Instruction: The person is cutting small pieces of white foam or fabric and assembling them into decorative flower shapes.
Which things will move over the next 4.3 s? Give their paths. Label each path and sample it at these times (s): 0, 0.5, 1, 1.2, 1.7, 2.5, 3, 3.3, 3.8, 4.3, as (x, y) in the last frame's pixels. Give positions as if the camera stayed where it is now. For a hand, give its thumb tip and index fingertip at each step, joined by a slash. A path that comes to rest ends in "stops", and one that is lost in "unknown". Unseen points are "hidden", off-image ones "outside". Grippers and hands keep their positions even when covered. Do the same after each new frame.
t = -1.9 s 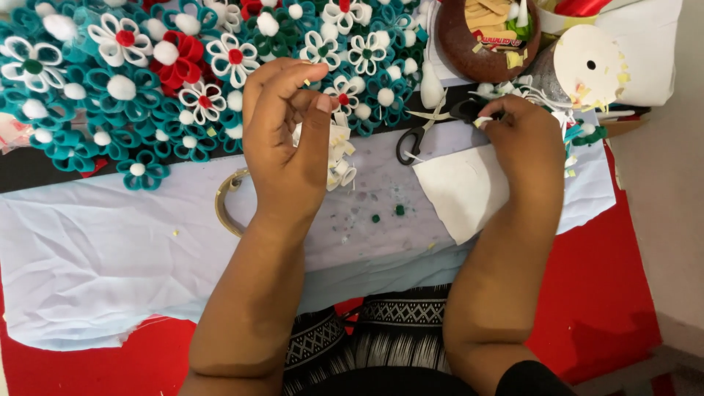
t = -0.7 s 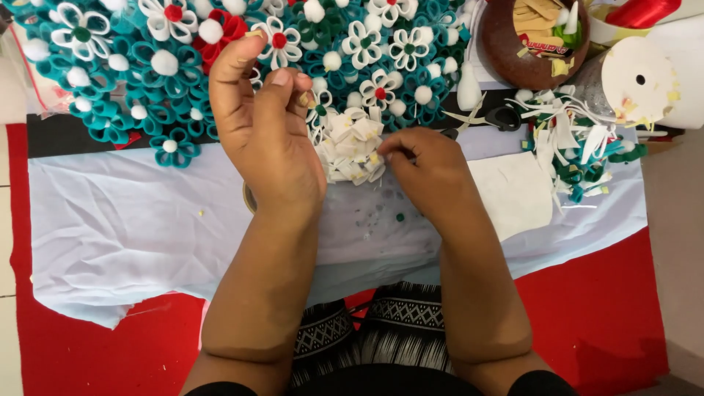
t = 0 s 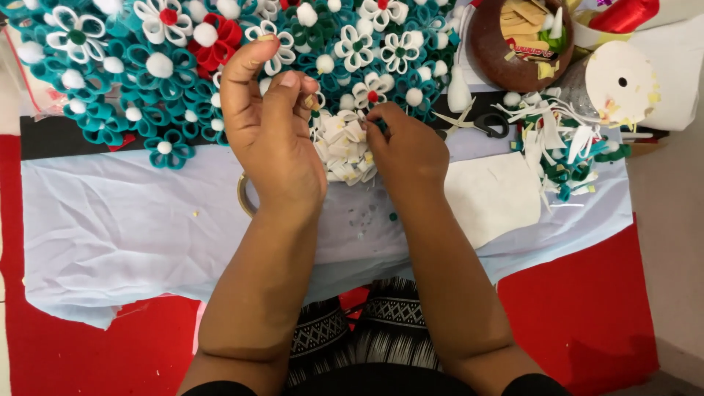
left hand: (291, 77)/(269, 51) (285, 78)/(265, 51) (284, 77)/(264, 49) (281, 77)/(261, 51) (292, 79)/(273, 49) (294, 77)/(278, 50) (294, 78)/(279, 52) (294, 78)/(279, 51) (294, 77)/(281, 50) (297, 79)/(286, 52)
right hand: (369, 124)/(370, 124) (396, 112)/(386, 110) (384, 118)/(377, 114) (379, 121)/(370, 110) (395, 183)/(396, 176) (380, 171)/(376, 165) (384, 163)/(384, 165) (376, 155)/(376, 164) (511, 134)/(503, 134) (580, 125)/(581, 127)

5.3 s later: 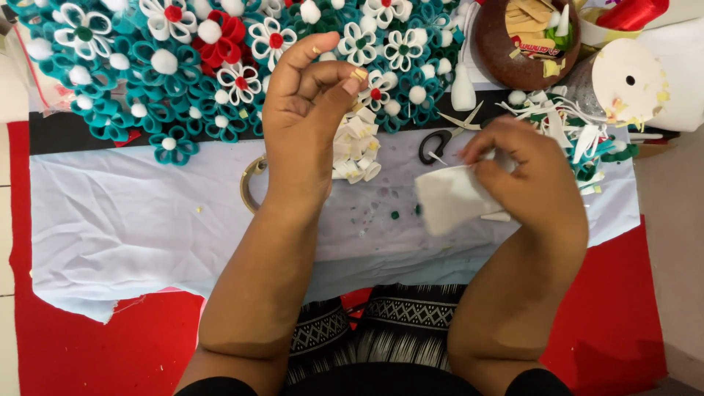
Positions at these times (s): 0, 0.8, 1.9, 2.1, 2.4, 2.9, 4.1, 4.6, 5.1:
white felt sheet: (456, 198) (455, 107) (421, 79) (396, 71) (391, 70) (374, 60) (309, 45) (319, 43) (318, 37)
black-handled scissors: (462, 126) (462, 126) (462, 126) (462, 126) (462, 126) (473, 144) (366, 170) (351, 166) (356, 156)
left hand: (354, 81)/(332, 41) (395, 111)/(358, 34) (384, 102)/(329, 13) (367, 91)/(294, 1) (359, 82)/outside (346, 80)/(271, 12) (298, 67)/(226, 10) (298, 68)/(223, 13) (315, 75)/(221, 8)
right hand: (486, 166)/(469, 165) (499, 111)/(522, 87) (413, 128)/(415, 126) (501, 113)/(501, 112) (568, 122)/(596, 89) (459, 161)/(487, 124) (348, 197)/(359, 151) (332, 192)/(348, 153) (339, 183)/(353, 144)

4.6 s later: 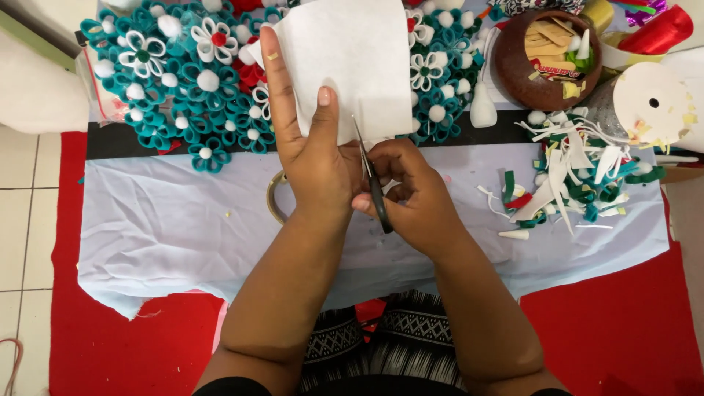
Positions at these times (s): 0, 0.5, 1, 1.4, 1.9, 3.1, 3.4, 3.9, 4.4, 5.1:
white felt sheet: (350, 68) (349, 64) (339, 61) (340, 61) (344, 62) (352, 63) (371, 67) (374, 67) (377, 63) (389, 73)
black-handled scissors: (372, 176) (376, 167) (371, 164) (371, 169) (373, 163) (379, 160) (389, 156) (388, 154) (403, 157) (428, 165)
left hand: (328, 87)/(266, 40) (342, 94)/(263, 36) (335, 89)/(256, 38) (326, 89)/(257, 40) (329, 88)/(264, 36) (341, 90)/(280, 30) (356, 96)/(307, 31) (358, 98)/(311, 32) (362, 102)/(324, 38) (387, 111)/(371, 58)
right hand: (353, 201)/(369, 165) (359, 192)/(374, 156) (357, 190)/(372, 155) (352, 192)/(368, 156) (357, 186)/(371, 154) (363, 183)/(386, 152) (373, 177)/(396, 160) (372, 178)/(402, 175) (394, 179)/(413, 177) (416, 195)/(435, 158)

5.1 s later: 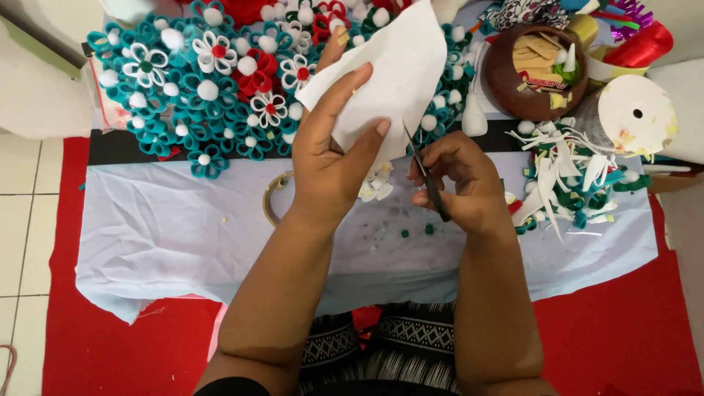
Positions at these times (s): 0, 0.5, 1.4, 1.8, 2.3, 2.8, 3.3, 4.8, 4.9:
white felt sheet: (385, 82) (414, 92) (402, 87) (416, 102) (413, 116) (420, 127) (434, 142) (479, 120) (471, 125)
black-handled scissors: (424, 171) (426, 158) (420, 152) (434, 151) (439, 153) (449, 139) (504, 131) (537, 122) (528, 124)
left hand: (383, 118)/(368, 68) (398, 131)/(378, 61) (392, 128)/(369, 58) (403, 148)/(400, 71) (411, 152)/(407, 76) (415, 158)/(422, 84) (434, 177)/(450, 108) (398, 119)/(395, 71) (401, 124)/(397, 69)
right hand: (412, 200)/(430, 164) (408, 178)/(431, 157) (404, 171)/(429, 157) (417, 174)/(440, 157) (422, 167)/(447, 157) (429, 162)/(462, 155) (449, 158)/(524, 109) (488, 143)/(546, 120) (482, 148)/(542, 124)

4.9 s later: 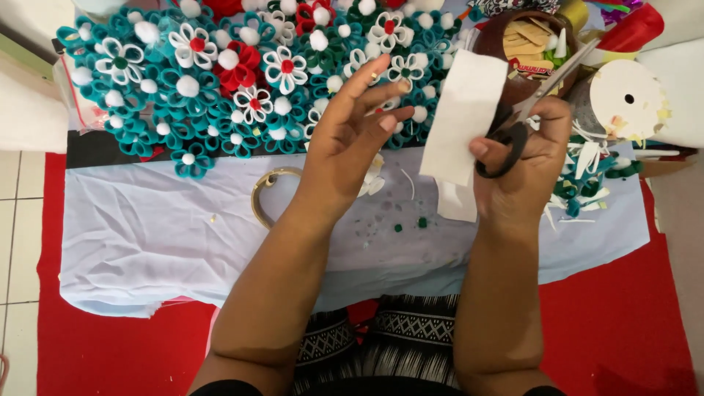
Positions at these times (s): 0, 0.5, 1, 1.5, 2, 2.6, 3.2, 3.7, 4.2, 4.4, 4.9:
white felt sheet: (463, 117) (406, 132) (351, 92) (333, 89) (335, 87) (335, 89) (336, 82) (391, 99) stops
black-handled scissors: (521, 114) (450, 130) (416, 145) (400, 168) (405, 173) (407, 171) (420, 168) (456, 167) (470, 169) stops
left hand: (390, 118)/(384, 60) (404, 133)/(407, 73) (347, 103)/(309, 45) (322, 93)/(277, 42) (326, 93)/(288, 44) (348, 101)/(333, 54) (363, 108)/(319, 46) (404, 138)/(392, 61) (414, 153)/(396, 63) stops
right hand: (475, 140)/(536, 114) (415, 159)/(457, 132) (396, 173)/(423, 118) (383, 193)/(392, 150) (390, 201)/(394, 160) (388, 196)/(398, 153) (399, 191)/(410, 149) (438, 191)/(446, 151) (456, 196)/(460, 161) (456, 195)/(458, 160) (457, 194)/(460, 154)

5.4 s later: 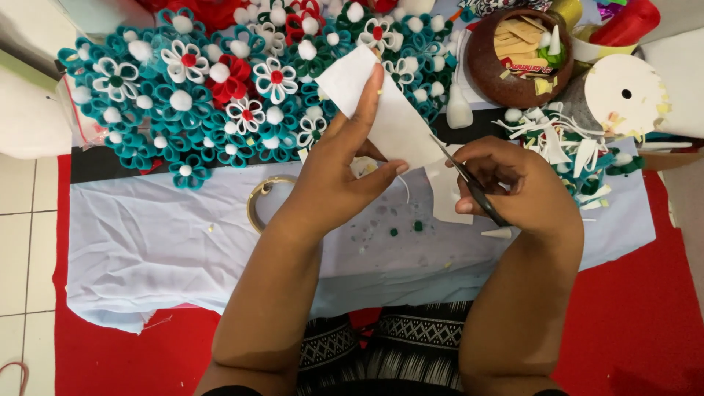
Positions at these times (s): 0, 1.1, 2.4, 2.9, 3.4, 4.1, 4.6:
black-handled scissors: (464, 176) (461, 167) (557, 161) (585, 138) (532, 149) (442, 176) (439, 167)
left hand: (405, 163)/(375, 72) (408, 169)/(383, 76) (403, 163)/(381, 72) (401, 162)/(381, 68) (395, 166)/(379, 68) (394, 172)/(385, 70) (395, 172)/(391, 72)
right hand: (453, 206)/(452, 164) (449, 197)/(449, 138) (534, 157)/(564, 109) (566, 122)/(602, 106) (511, 157)/(509, 128) (425, 199)/(422, 155) (422, 191)/(420, 147)

